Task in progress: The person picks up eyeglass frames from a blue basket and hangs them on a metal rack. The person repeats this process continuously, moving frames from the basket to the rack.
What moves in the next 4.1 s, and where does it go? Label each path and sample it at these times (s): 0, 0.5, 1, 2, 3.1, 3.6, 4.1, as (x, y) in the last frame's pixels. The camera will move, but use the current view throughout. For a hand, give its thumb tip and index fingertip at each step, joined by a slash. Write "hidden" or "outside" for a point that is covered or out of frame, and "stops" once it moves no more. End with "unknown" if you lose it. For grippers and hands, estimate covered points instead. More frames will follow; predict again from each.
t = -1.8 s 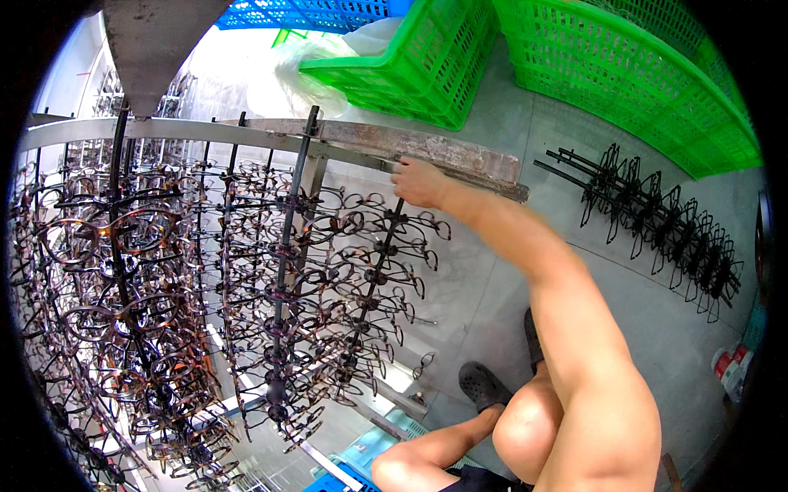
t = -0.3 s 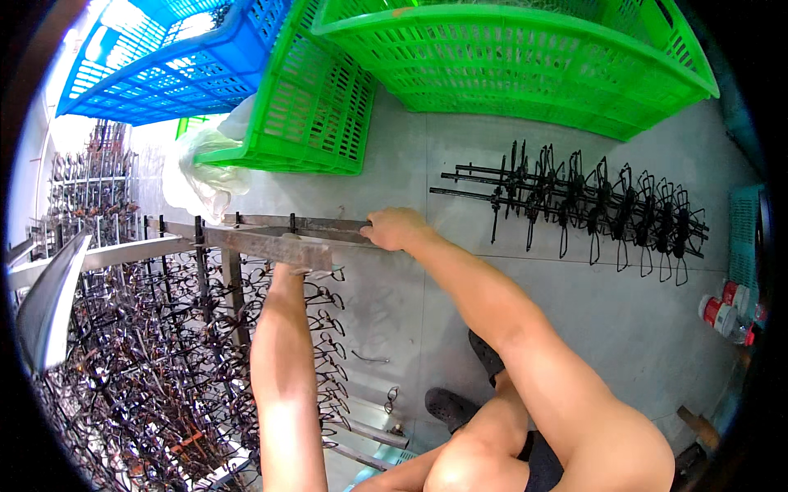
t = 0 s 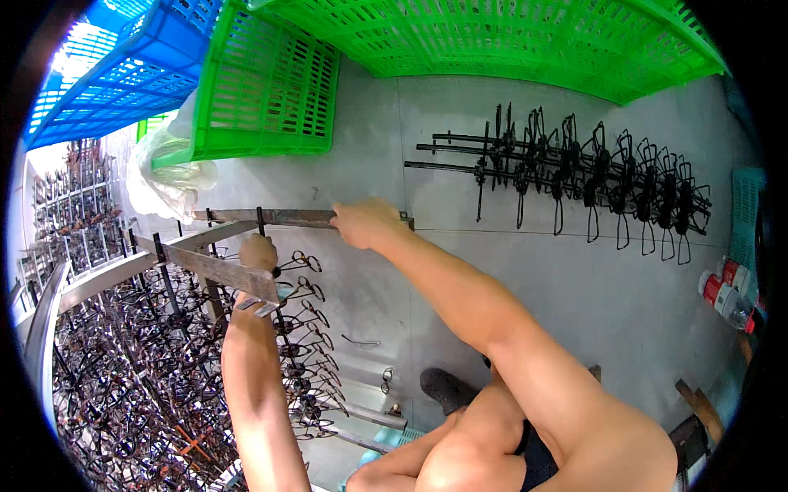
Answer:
black rod loaded with eyeglass frames: (283, 335) (281, 343) (271, 330) (264, 387) stops
black rod with wire clips: (557, 186) (557, 186) (557, 186) hidden hidden (321, 476) (286, 445)
left hand: (268, 243)/(264, 249) (267, 247)/(261, 254) (264, 239)/(262, 246) outside outside outside/(351, 491) (305, 480)/(307, 477)
right hand: (336, 222)/(345, 218) (333, 241)/(339, 231) (347, 245)/(341, 231) (574, 187)/(580, 191) outside outside outside/(260, 491)

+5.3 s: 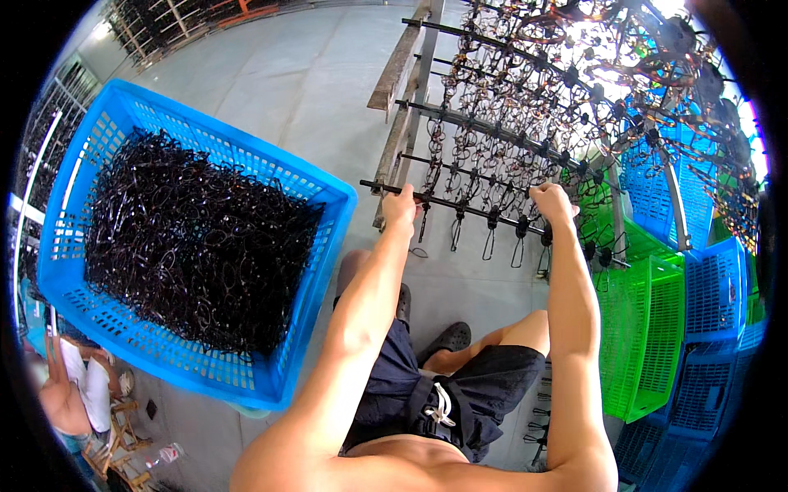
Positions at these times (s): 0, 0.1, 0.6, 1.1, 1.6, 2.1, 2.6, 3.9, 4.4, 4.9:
black rod with wire clips: (495, 219) (494, 219) (499, 243) stops
bunch of dark eyeglass frames: hidden hidden hidden hidden (268, 256) (265, 262) (239, 282) (225, 299) (212, 295) (253, 285)
dark eyeglass frame: hidden hidden hidden hidden hidden hidden hidden hidden (289, 249) (447, 228)
left hand: (408, 184)/(410, 193) (407, 189)/(409, 198) (409, 224)/(410, 241) (297, 247)/(270, 248) (281, 269)/(268, 263) (268, 271)/(264, 268) (239, 272)/(239, 272) (219, 294)/(216, 293) (203, 301)/(202, 300) (268, 312)/(265, 289)
right hand: (535, 191)/(540, 193) (534, 196)/(537, 195) (544, 218)/(546, 218) (540, 219)/(543, 219) (528, 219)/(545, 210) (288, 342)/(291, 327) (285, 332)/(289, 317) (277, 303)/(278, 265) (290, 265)/(289, 260) (459, 224)/(458, 223)

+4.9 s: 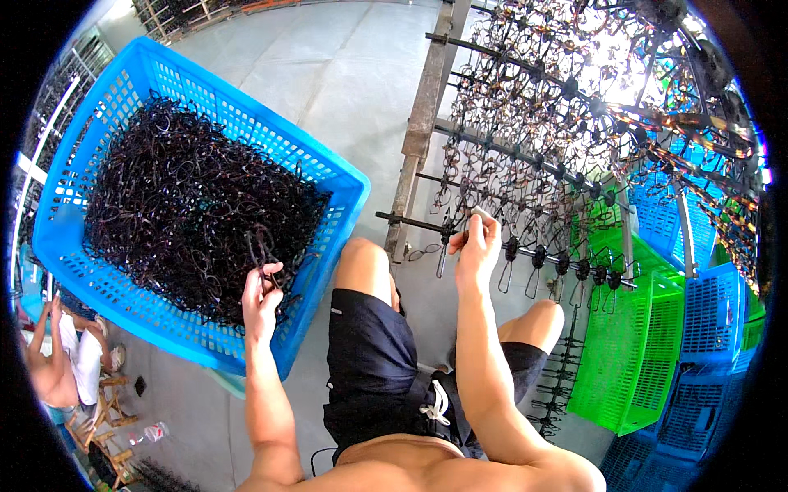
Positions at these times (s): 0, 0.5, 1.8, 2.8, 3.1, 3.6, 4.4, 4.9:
bunch of dark eyeglass frames: (264, 261) (264, 257) (300, 276) (357, 280) (280, 271) (296, 267) (353, 307) (374, 294)
dark eyeglass frame: (465, 221) (465, 220) (449, 222) (459, 225) stops
dark eyeglass frame: hidden hidden hidden (492, 261) (487, 248) (486, 247) (489, 235) (489, 235)
tortoiseshell eyeglass frame: hidden hidden hidden hidden hidden hidden (397, 323) (493, 319)
left hand: (276, 290)/(275, 267) (270, 275)/(270, 268) (295, 272)/(296, 266) (360, 292)/(365, 296) (256, 265)/(262, 257) (271, 258)/(278, 253) (363, 326)/(371, 314) (390, 309)/(403, 300)
right hand: (478, 218)/(476, 217) (472, 228)/(472, 228) (468, 213)/(458, 222) (494, 268)/(489, 263) (500, 246)/(501, 245) (502, 236)/(503, 237) (386, 326)/(378, 320) (500, 314)/(498, 309)

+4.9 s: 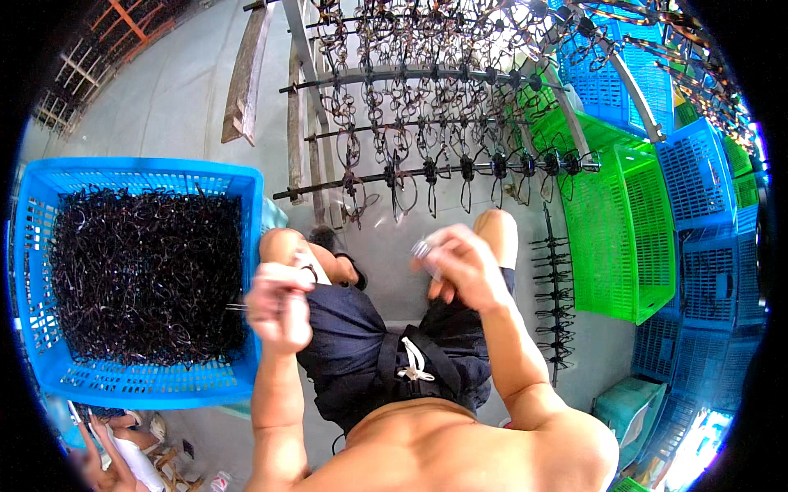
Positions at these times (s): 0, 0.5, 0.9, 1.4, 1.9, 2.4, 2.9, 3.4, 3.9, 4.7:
bunch of dark eyeglass frames: (273, 289) (240, 269) (244, 263) (265, 255) (325, 246) (366, 238) (405, 231) hidden hidden hidden
tortoiseshell eyeglass frame: (428, 261) (444, 172) (437, 175) (432, 165) stops
tortoiseshell eyeglass frame: hidden hidden hidden (305, 294) (486, 165) (467, 164) stops
tortoiseshell eyeglass frame: hidden hidden hidden hidden hidden hidden (467, 243) (545, 175) (517, 165) hidden
dark eyeglass frame: hidden hidden hidden hidden hidden hidden hidden (416, 217) (418, 229) (390, 218)
left hand: (299, 297)/(302, 284) (247, 295)/(233, 276) (251, 286)/(237, 263) (254, 266)/(264, 258) (331, 268)/(335, 264) (328, 238)/(340, 235) (436, 260)/(433, 248) (417, 235)/(433, 229) (403, 246)/(401, 238) (377, 243)/(378, 231)
right hand: (433, 253)/(430, 248) (453, 166)/(459, 172) (450, 160)/(453, 166) (338, 314)/(331, 281) (498, 161)/(497, 163) (486, 183)/(505, 169) (474, 249)/(457, 222) (550, 177)/(541, 179) (529, 163)/(525, 161) (507, 185)/(515, 173)

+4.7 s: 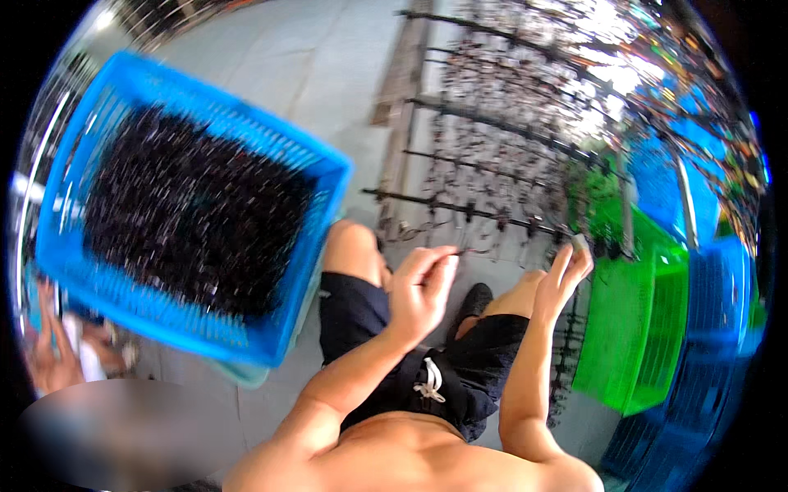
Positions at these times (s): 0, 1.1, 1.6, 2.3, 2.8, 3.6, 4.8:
dark eyeglass frame: (468, 246) (598, 228) (593, 235) hidden hidden hidden hidden
small bunch of tortoiseshell eyeglass frames: hidden hidden hidden (388, 245) (424, 262) (508, 273) (426, 193)
dark eyeglass frame: hidden hidden hidden (433, 254) (634, 251) (612, 228) (630, 242)
left hand: (450, 263)/(454, 254) (293, 214)/(283, 211) (287, 204)/(287, 204) (380, 266)/(382, 246) (429, 291)/(428, 259) (506, 283)/(510, 265) (406, 184)/(414, 173)
right hand: (563, 249)/(571, 241) (609, 224)/(608, 229) (609, 226)/(609, 231) (429, 272)/(464, 231) (629, 251)/(629, 244) (624, 227)/(619, 231) (643, 237)/(639, 237)

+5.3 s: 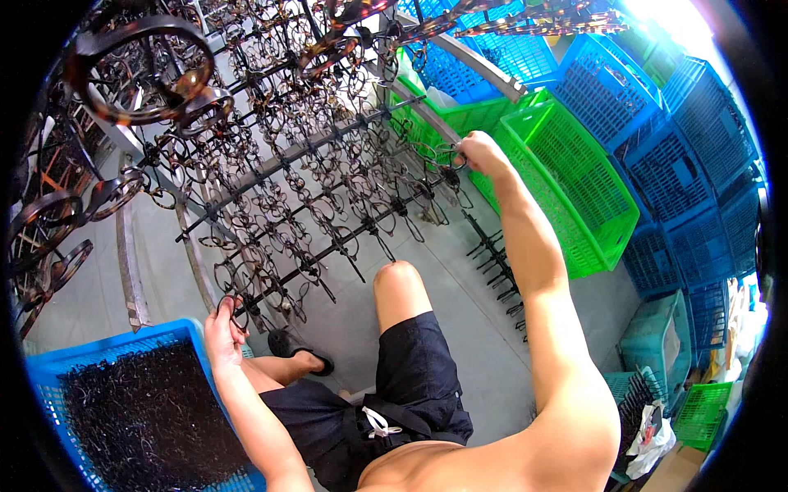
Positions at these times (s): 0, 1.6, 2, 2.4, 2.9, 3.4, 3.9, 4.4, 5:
black rod with wire clips: (351, 235) (351, 235) (351, 235) (351, 235) (351, 235) (345, 245) (338, 245) (347, 249) (342, 264)
small bunch of tortoiseshell eyeglass frames: (232, 310) (224, 316) (221, 306) (223, 314) (223, 313) (225, 291) (208, 331) (225, 301) (221, 306)
left hand: (221, 297)/(236, 304) (218, 313)/(227, 318) (217, 306)/(226, 312) (222, 316)/(230, 318) (219, 313)/(229, 316) (217, 302)/(232, 303) (208, 326)/(206, 318) (225, 315)/(223, 318) (220, 320)/(220, 324)
right hand: (458, 147)/(459, 156) (472, 156)/(463, 158) (464, 151)/(454, 152) (465, 149)/(455, 156) (466, 150)/(458, 157) (459, 145)/(461, 162) (490, 198)/(489, 188) (469, 169)/(468, 169) (477, 179)/(474, 175)

